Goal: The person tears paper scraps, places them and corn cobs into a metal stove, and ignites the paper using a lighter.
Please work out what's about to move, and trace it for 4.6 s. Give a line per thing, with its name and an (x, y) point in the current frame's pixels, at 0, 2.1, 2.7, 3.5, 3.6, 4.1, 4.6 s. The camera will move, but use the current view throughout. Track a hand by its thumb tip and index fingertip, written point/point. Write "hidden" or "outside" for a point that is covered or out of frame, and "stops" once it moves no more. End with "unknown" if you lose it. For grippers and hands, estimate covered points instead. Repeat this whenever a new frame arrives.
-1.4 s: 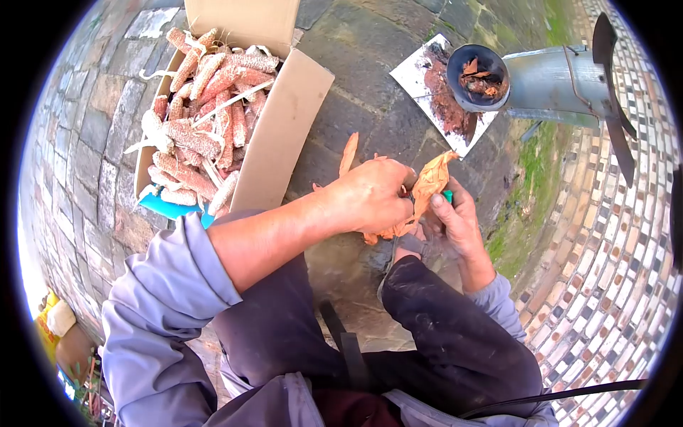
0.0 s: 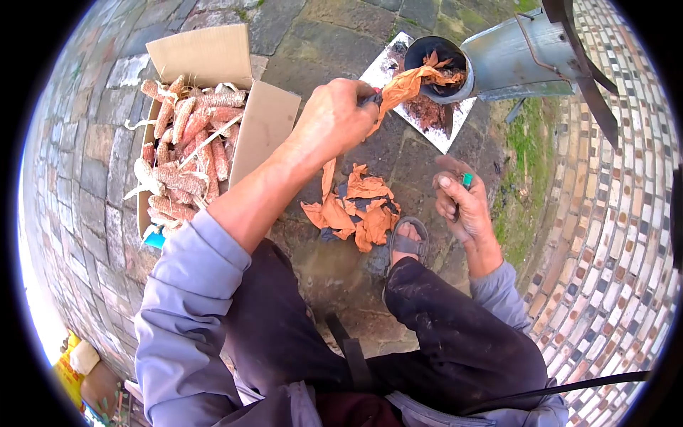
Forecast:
green lighter: (467, 180) hidden (464, 211) (437, 219) (433, 221) (447, 217) (613, 232)
reddish corn cob: hidden hidden hidden (199, 122) (199, 120) (330, 150) (575, 183)
slim pale corn cob: hidden hidden hidden hidden hidden (324, 117) (426, 162)
left hand: (370, 105)/(365, 93) (432, 72)/(439, 65) (440, 73)/(442, 65) (200, 136)/(192, 99) (201, 138)/(192, 108) (318, 159)/(328, 123) (427, 190)/(448, 162)

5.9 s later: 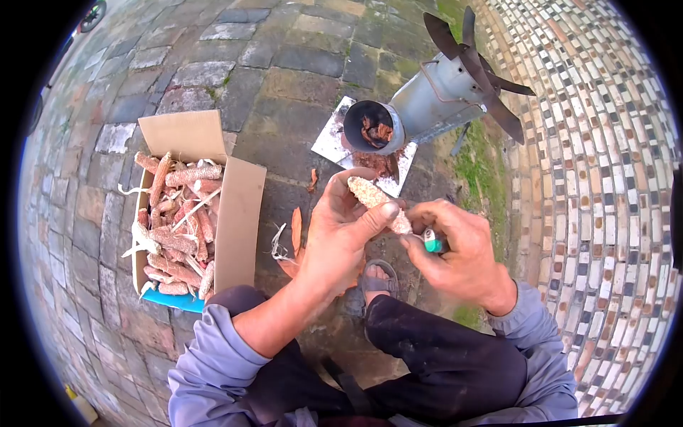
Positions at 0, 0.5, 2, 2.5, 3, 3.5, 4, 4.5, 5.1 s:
green lighter: (432, 243) (527, 74) (357, 306) (360, 291) (423, 237) (561, 97) (526, 76) (437, 226) (526, 50)
slim pale corn cob: (379, 205) (490, 74) hidden hidden hidden hidden hidden hidden hidden
pinkish corn cob: hidden hidden (211, 189) (205, 191) (374, 239) (532, 83) hidden hidden hidden
thick pale corn cob: (195, 175) (195, 175) (210, 171) (206, 172) (345, 232) (303, 212) (307, 208) (413, 182) (499, 57)
left hand: (391, 205)/(376, 173) (367, 212)/(355, 182) (203, 191)/(200, 171) (207, 196)/(196, 171) (360, 271)/(351, 217) (341, 231)/(324, 211) (333, 218)/(324, 204) (390, 215)/(396, 163) (368, 217)/(370, 186)
right hand: (402, 248)/(409, 216) (512, 74)/(514, 61) (346, 317)/(341, 302) (344, 303)/(340, 286) (391, 243)/(396, 213) (538, 82)/(554, 73) (498, 74)/(515, 58) (417, 212)/(431, 143) (501, 36)/(522, 35)

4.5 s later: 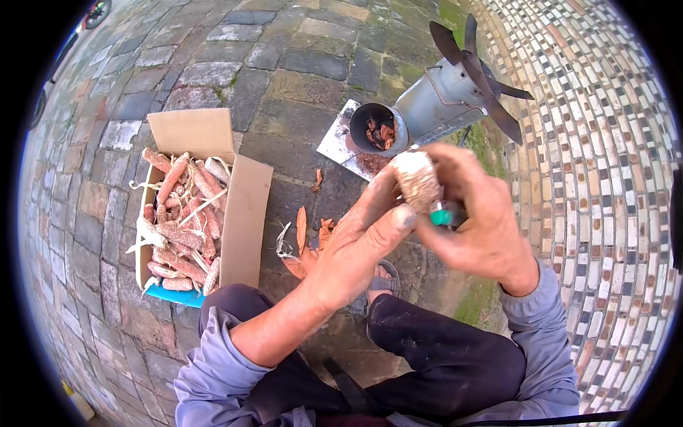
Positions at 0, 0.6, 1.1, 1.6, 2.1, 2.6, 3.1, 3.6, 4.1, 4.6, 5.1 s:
green lighter: (443, 217) (524, 57) (539, 124) (452, 251) (380, 230) (352, 226) (356, 232) (367, 218) (371, 211) (392, 195) (397, 199)
thick pale corn cob: (417, 181) (499, 63) (394, 125) stops
crumpled orange paper scrap: hidden hidden hidden hidden hidden hidden hidden (335, 227) (344, 225) (355, 208) (358, 176)
bunch of torn orange paper: (318, 246) (318, 246) (318, 246) (318, 246) (318, 246) (318, 246) (334, 259) (332, 260) (335, 255) stops
left hand: (402, 204)/(405, 160) (379, 209)/(378, 182) outside outside (329, 415)/(320, 406) (309, 259)/(305, 254) (340, 262)/(327, 236) (308, 241)/(305, 244) (336, 230)/(330, 223) (339, 214)/(333, 204) (338, 168)/(331, 162)
right hand: (424, 204)/(437, 141) (501, 43)/(521, 41) (507, 112)/(519, 99) (437, 252)/(447, 241) (375, 241)/(380, 227) (344, 238)/(351, 230) (344, 238)/(348, 238) (356, 220)/(359, 222) (352, 213)/(356, 214) (379, 187)/(378, 197) (384, 192)/(382, 202)

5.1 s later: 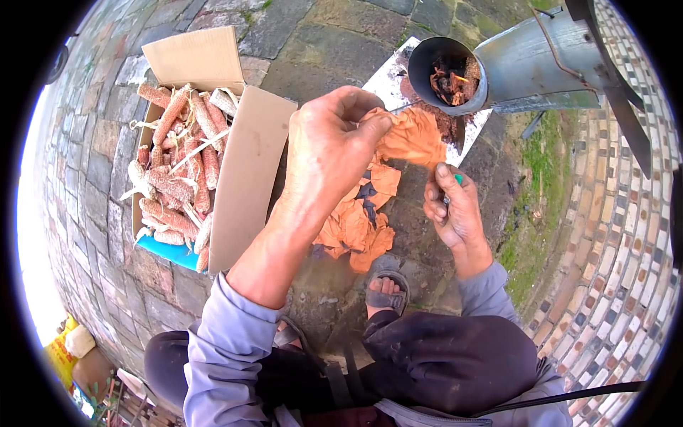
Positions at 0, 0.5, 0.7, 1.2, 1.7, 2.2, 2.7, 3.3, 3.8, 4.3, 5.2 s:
green lighter: (458, 179) (433, 201) (430, 202) (420, 209) (427, 212) (402, 182) (411, 191) (400, 205) (386, 215) (361, 245) (370, 241)
crumpled orange paper scrap: (411, 136) (431, 63) (443, 61) (446, 65) (436, 67) stops
long orange paper scrap: hidden hidden hidden hidden (341, 191) (341, 189) (348, 197) (351, 184) (357, 189) (334, 217) (332, 218)
left hand: (381, 119)/(373, 107) (405, 62)/(401, 55) (428, 59)/(416, 51) (425, 68)/(419, 53) (354, 110)/(345, 88) (329, 203)/(330, 177) (331, 200)/(328, 191) (344, 183)/(343, 180) (362, 189)/(371, 179) (321, 174)/(327, 191) (310, 151)/(316, 192)
right hand: (442, 165)/(436, 178) (412, 194)/(411, 200) (407, 198)/(407, 203) (398, 207)/(398, 211) (403, 213)/(407, 211) (384, 189)/(396, 170) (394, 197)/(402, 191) (375, 209)/(373, 196) (364, 215)/(362, 215) (348, 245)/(349, 226) (343, 246)/(336, 252)

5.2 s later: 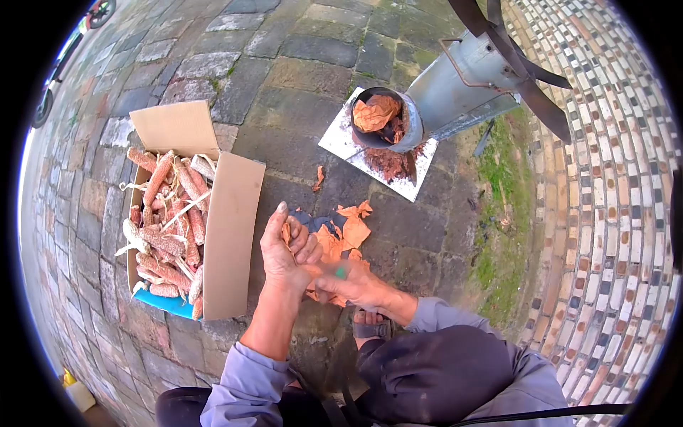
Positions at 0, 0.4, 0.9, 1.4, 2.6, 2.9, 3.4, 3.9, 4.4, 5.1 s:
green lighter: (340, 272) (334, 283) (333, 282) (346, 266) (358, 255) (354, 259) (375, 225) (319, 224) (327, 253) (313, 280)
long orange paper scrap: (304, 256) (307, 268) (303, 266) (310, 234) (329, 212) (322, 206) (321, 196) (289, 248) (283, 276) (294, 294)
left hand: (278, 202)/(287, 236) (293, 205)/(289, 237) (280, 203)/(287, 228) (292, 209)/(305, 208) (322, 224)/(338, 232) (329, 230)/(342, 231) (315, 214)/(321, 222) (283, 269)/(288, 289) (259, 294)/(269, 286) (271, 297)/(273, 287)
right hand: (318, 279)/(313, 287) (313, 290)/(319, 292) (313, 286)/(318, 295) (328, 263)/(327, 281) (342, 248)/(335, 259) (339, 251)/(333, 266) (355, 222)/(350, 220) (292, 267)/(286, 247) (305, 281)/(298, 262) (295, 310)/(294, 280)

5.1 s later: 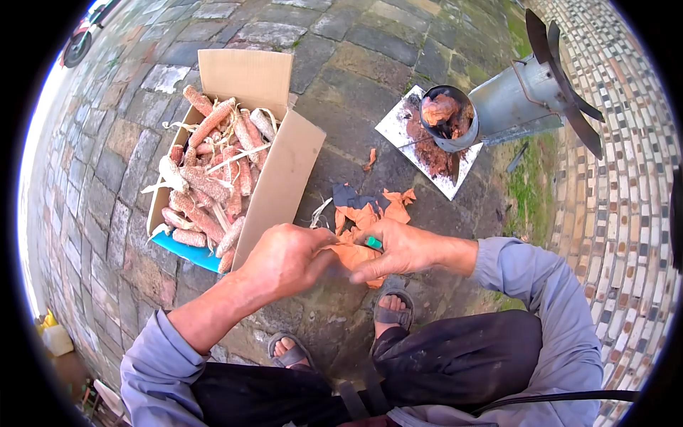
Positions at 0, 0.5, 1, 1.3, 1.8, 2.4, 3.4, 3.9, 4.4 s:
green lighter: (372, 243) (377, 256) (379, 254) (380, 254) (384, 235) (392, 226) (398, 211) (398, 209) (398, 202)
long orange paper scrap: (350, 255) (338, 266) (338, 261) (343, 260) (340, 245) (344, 239) (343, 227) (341, 224) (340, 215)
left hand: (329, 253)/(330, 244) (334, 287)/(317, 266) (335, 272)/(316, 267) (322, 269)/(325, 253) (312, 262)/(296, 253) (311, 259)/(295, 250) (299, 243)/(297, 234) (297, 239)/(294, 234) (291, 230)/(291, 223)
right hand: (352, 270)/(349, 242) (369, 281)/(354, 256) (367, 277)/(360, 254) (367, 276)/(363, 255) (367, 260)/(365, 239) (373, 254)/(372, 235) (378, 235)/(374, 225) (374, 232)/(382, 227) (374, 220)/(379, 220)

